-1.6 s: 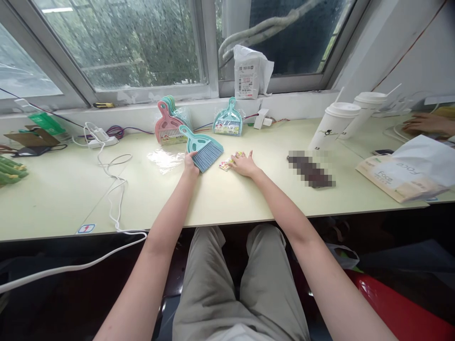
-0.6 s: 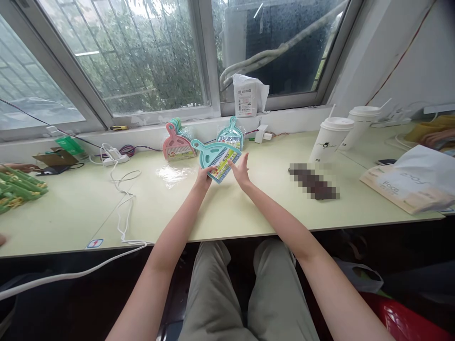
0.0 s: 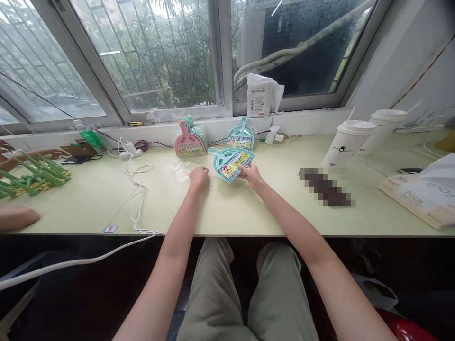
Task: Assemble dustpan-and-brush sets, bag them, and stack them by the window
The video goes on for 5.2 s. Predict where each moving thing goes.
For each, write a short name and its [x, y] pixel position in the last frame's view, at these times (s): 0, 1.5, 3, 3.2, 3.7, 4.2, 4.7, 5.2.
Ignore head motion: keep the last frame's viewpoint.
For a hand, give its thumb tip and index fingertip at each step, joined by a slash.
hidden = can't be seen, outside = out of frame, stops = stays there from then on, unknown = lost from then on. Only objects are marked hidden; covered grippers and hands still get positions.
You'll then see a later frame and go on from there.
teal dustpan-and-brush set: [230, 161] [235, 158] [237, 151] [238, 150] [238, 150] [235, 154] [236, 153] [227, 152]
colorful label card: [237, 166] [241, 162] [243, 157] [244, 156] [241, 157] [240, 161] [242, 159] [239, 157]
clear plastic bag: [184, 171] [210, 149] [229, 140] [231, 140] [229, 140] [226, 144] [226, 145] [217, 149]
left hand: [209, 166]/[208, 169] [217, 156]/[204, 146] [234, 163]/[232, 153] [236, 163]/[232, 152] [227, 155]/[221, 148] [227, 162]/[232, 159] [233, 166]/[238, 162] [235, 164]/[238, 153]
right hand: [237, 165]/[240, 163] [241, 163]/[243, 162] [243, 156]/[247, 153] [244, 156]/[248, 153] [241, 157]/[246, 153] [237, 161]/[242, 156] [239, 160]/[245, 155] [233, 161]/[238, 155]

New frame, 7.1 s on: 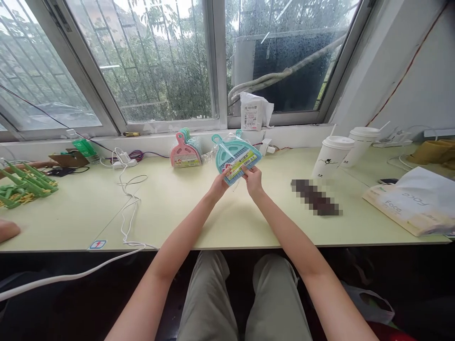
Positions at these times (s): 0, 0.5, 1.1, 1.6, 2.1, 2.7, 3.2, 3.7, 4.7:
teal dustpan-and-brush set: [235, 156] [223, 163] [215, 166] [215, 170] [216, 174] [220, 177] [222, 177] [227, 179] [232, 175]
colorful label card: [240, 166] [225, 170] [220, 171] [219, 173] [219, 178] [222, 179] [223, 180] [229, 182] [232, 176]
clear plastic bag: [231, 153] [221, 161] [213, 164] [213, 169] [215, 173] [220, 176] [222, 176] [227, 178] [232, 174]
left hand: [229, 169]/[233, 168] [215, 170]/[215, 167] [207, 172]/[209, 168] [208, 175]/[210, 170] [210, 178]/[212, 175] [211, 181]/[213, 179] [212, 181]/[213, 180] [222, 184]/[221, 182] [220, 173]/[224, 169]
right hand: [241, 166]/[243, 166] [233, 170]/[232, 175] [246, 177]/[239, 173] [241, 180]/[233, 175] [245, 176]/[238, 176] [243, 173]/[239, 173] [237, 176]/[235, 177] [242, 176]/[239, 178] [248, 173]/[245, 177]

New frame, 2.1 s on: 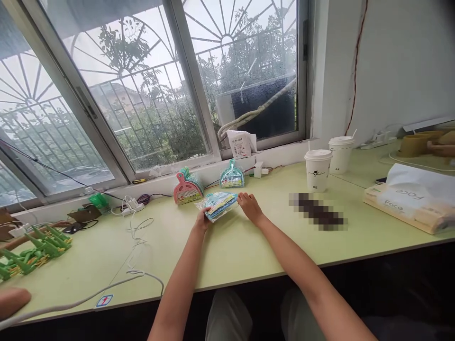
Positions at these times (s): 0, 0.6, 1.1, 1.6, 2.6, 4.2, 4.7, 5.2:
teal dustpan-and-brush set: [218, 204] [222, 206] [224, 205] [229, 206] [230, 203] [229, 204] [228, 199] [225, 195]
colorful label card: [221, 207] [224, 208] [225, 208] [231, 209] [231, 204] [230, 207] [229, 203] [228, 201]
clear plastic bag: [216, 203] [222, 205] [224, 204] [229, 205] [230, 202] [229, 203] [228, 198] [225, 193]
left hand: [212, 208]/[214, 204] [213, 211]/[216, 208] [214, 211]/[216, 209] [224, 212]/[223, 210] [218, 202]/[223, 197] unknown
right hand: [244, 201]/[238, 201] [241, 198]/[238, 199] [237, 202]/[235, 203] [242, 201]/[240, 203] [247, 197]/[245, 201] [242, 199]/[242, 200] [244, 200]/[246, 192] [244, 200]/[245, 194]

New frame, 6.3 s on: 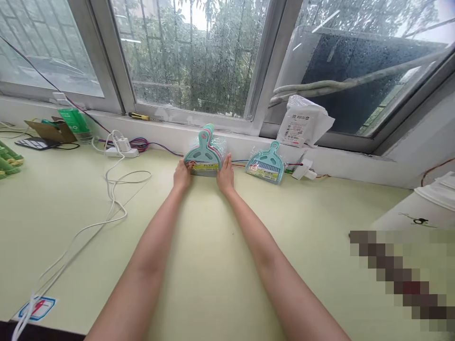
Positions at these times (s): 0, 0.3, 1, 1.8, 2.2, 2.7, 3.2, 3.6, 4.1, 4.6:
teal dustpan-and-brush set: [203, 158] [203, 159] [208, 158] [211, 162] stops
colorful label card: [203, 167] [205, 168] [211, 167] [214, 173] stops
clear plastic bag: [204, 156] [204, 157] [210, 156] [214, 160] stops
teal dustpan: [266, 163] [267, 164] [253, 173] [254, 193] [263, 201] [277, 193] [273, 194] [248, 198] [249, 203] [262, 213]
teal brush with blue bristles: [265, 166] [267, 166] [253, 175] [255, 195] [264, 203] [279, 195] [275, 196] [249, 201] [249, 207] [261, 217]
colorful label card: [263, 172] [266, 174] [253, 184] [271, 214] [288, 219] [310, 213] [312, 218] [299, 237] [333, 227] [385, 239]
clear plastic bag: [266, 161] [267, 162] [255, 171] [259, 195] [262, 205] [184, 183] [176, 206] stops
left hand: [191, 166]/[187, 160] [191, 163]/[182, 156] [217, 174]/[213, 165] [255, 199]/[250, 197] [260, 205]/[256, 210] [193, 190]/[189, 188] [235, 192]/[231, 184] [246, 198]/[242, 198] [248, 202]/[244, 202] [264, 210]/[256, 212]
right hand: [217, 169]/[227, 153] [241, 164]/[254, 156] [270, 183]/[272, 181] [283, 212]/[279, 220] [290, 215]/[296, 210] [303, 211]/[309, 208] [300, 211]/[305, 208] [278, 220]/[279, 226] [315, 209]/[315, 211] [319, 211]/[318, 203]

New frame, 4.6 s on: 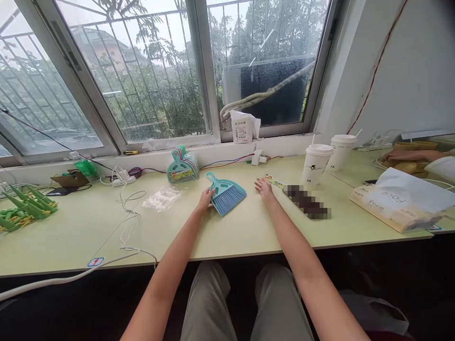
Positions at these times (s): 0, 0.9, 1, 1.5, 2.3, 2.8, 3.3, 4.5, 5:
teal dustpan: [226, 194] [211, 188] [215, 196] [222, 201] [239, 199] stops
teal brush with blue bristles: [227, 197] [242, 190] [249, 196] [257, 198] [238, 198] [239, 202] stops
left hand: [217, 188]/[216, 192] [199, 184]/[201, 181] [203, 191]/[203, 192] [208, 194]/[206, 198] [219, 199]/[223, 192] [218, 200]/[224, 199] [218, 201]/[223, 201] [218, 200]/[222, 202] [222, 189]/[219, 180]
right hand: [259, 181]/[259, 177] [240, 177]/[241, 178] [246, 183]/[248, 183] [250, 192]/[253, 190] [231, 196]/[230, 195] [229, 199]/[227, 197] [229, 198]/[228, 197] [229, 199]/[229, 197] [231, 191]/[233, 190]

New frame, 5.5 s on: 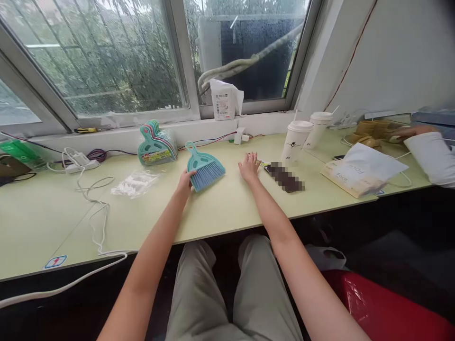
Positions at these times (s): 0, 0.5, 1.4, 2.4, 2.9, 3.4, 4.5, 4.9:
teal dustpan: [204, 170] [189, 169] [201, 168] [201, 167] [204, 166] [205, 166] [211, 166] [205, 173]
teal brush with blue bristles: [205, 173] [190, 172] [203, 171] [202, 168] [204, 167] [205, 166] [212, 165] [206, 172]
colorful label card: [262, 165] [218, 177] [217, 161] [208, 173] [208, 171] [209, 171] [215, 170] [210, 177]
clear plastic bag: [135, 184] [135, 184] [135, 184] [135, 184] [135, 184] [135, 184] [166, 173] [169, 179]
left hand: [198, 171]/[195, 167] [177, 170]/[179, 166] [194, 166]/[194, 167] [200, 175]/[195, 167] [201, 176]/[197, 166] [203, 176]/[200, 166] [176, 181]/[187, 176] [185, 179]/[181, 173]
right hand: [240, 162]/[246, 156] [218, 177]/[217, 174] [217, 161]/[217, 157] [200, 181]/[197, 170] [212, 169]/[212, 167] [212, 169]/[212, 168] [218, 168]/[220, 166] [213, 174]/[214, 171]

